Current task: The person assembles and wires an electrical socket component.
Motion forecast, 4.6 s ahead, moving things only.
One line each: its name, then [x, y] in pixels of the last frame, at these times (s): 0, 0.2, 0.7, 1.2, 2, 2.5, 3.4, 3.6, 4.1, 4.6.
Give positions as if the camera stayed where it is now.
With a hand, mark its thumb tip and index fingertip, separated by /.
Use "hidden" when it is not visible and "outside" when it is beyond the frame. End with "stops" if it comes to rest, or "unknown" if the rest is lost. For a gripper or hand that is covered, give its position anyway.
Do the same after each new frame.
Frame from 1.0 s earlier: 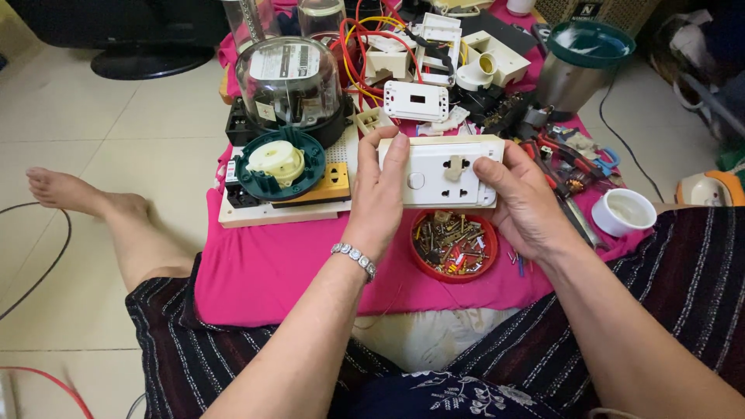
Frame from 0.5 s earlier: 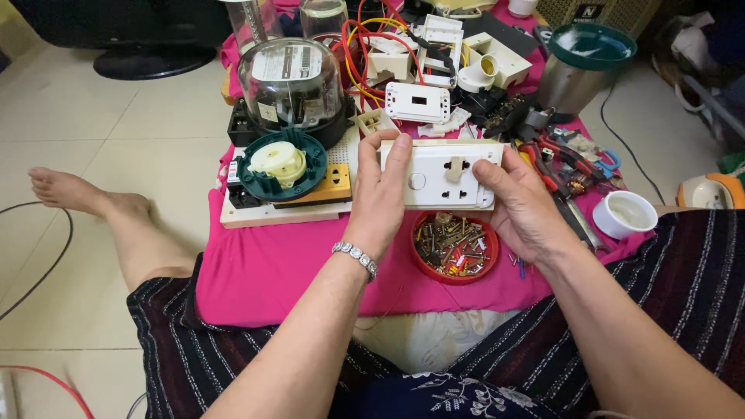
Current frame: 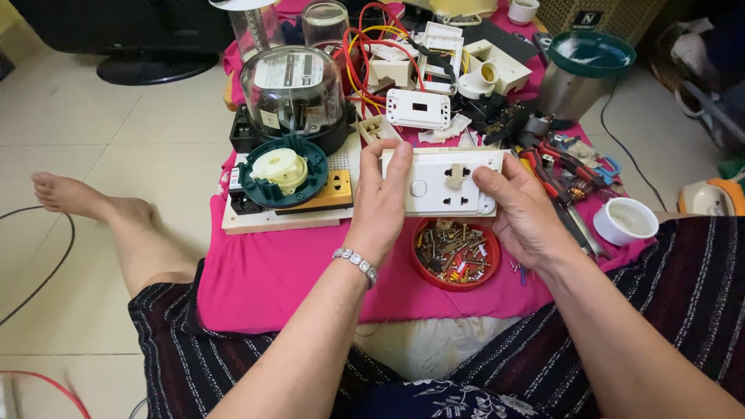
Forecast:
white socket and switch box with blue wires: [445, 182] [446, 182] [448, 170] [421, 172] [416, 177] [416, 176] [416, 172] stops
small metal screw: hidden hidden hidden hidden hidden hidden [431, 192] [426, 179] [419, 179] [425, 178]
left hand: [406, 147]/[398, 144] [410, 152]/[402, 141] [440, 213]/[437, 134] [415, 198]/[402, 162] [430, 196]/[399, 172] [430, 199]/[399, 171] [428, 199]/[398, 170] [429, 197]/[398, 170] [420, 199]/[397, 172] [423, 197]/[396, 176]
right hand: [477, 169]/[473, 153] [479, 170]/[483, 150] [446, 198]/[455, 151] [415, 201]/[413, 146] [486, 258]/[484, 258] [473, 264]/[476, 264] [441, 201]/[442, 186] [430, 191]/[436, 182] [430, 181]/[434, 178] [431, 188]/[427, 194]

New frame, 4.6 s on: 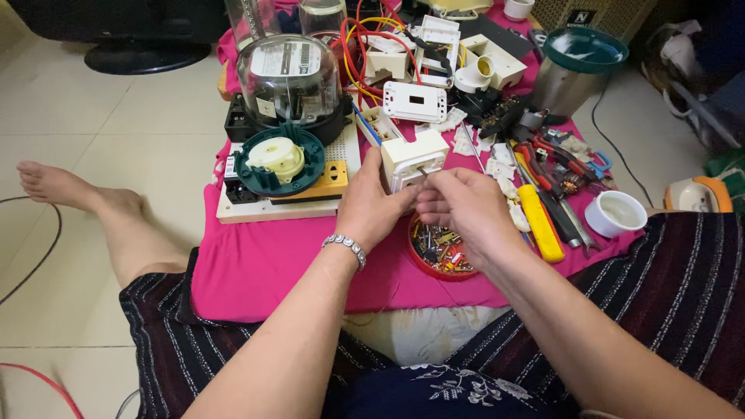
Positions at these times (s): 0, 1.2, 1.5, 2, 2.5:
white socket and switch box with blue wires: [414, 163] [413, 162] [421, 156] [436, 138] [416, 140]
small metal screw: [423, 171] hidden hidden hidden [473, 127]
left hand: [420, 190]/[393, 169] [422, 188]/[392, 168] [428, 184]/[400, 154] [446, 164]/[414, 126] [419, 118]/[397, 87]
right hand: [428, 181]/[424, 187] [432, 178]/[425, 194] [434, 175]/[428, 185] [454, 143]/[448, 169] [484, 135]/[470, 151]

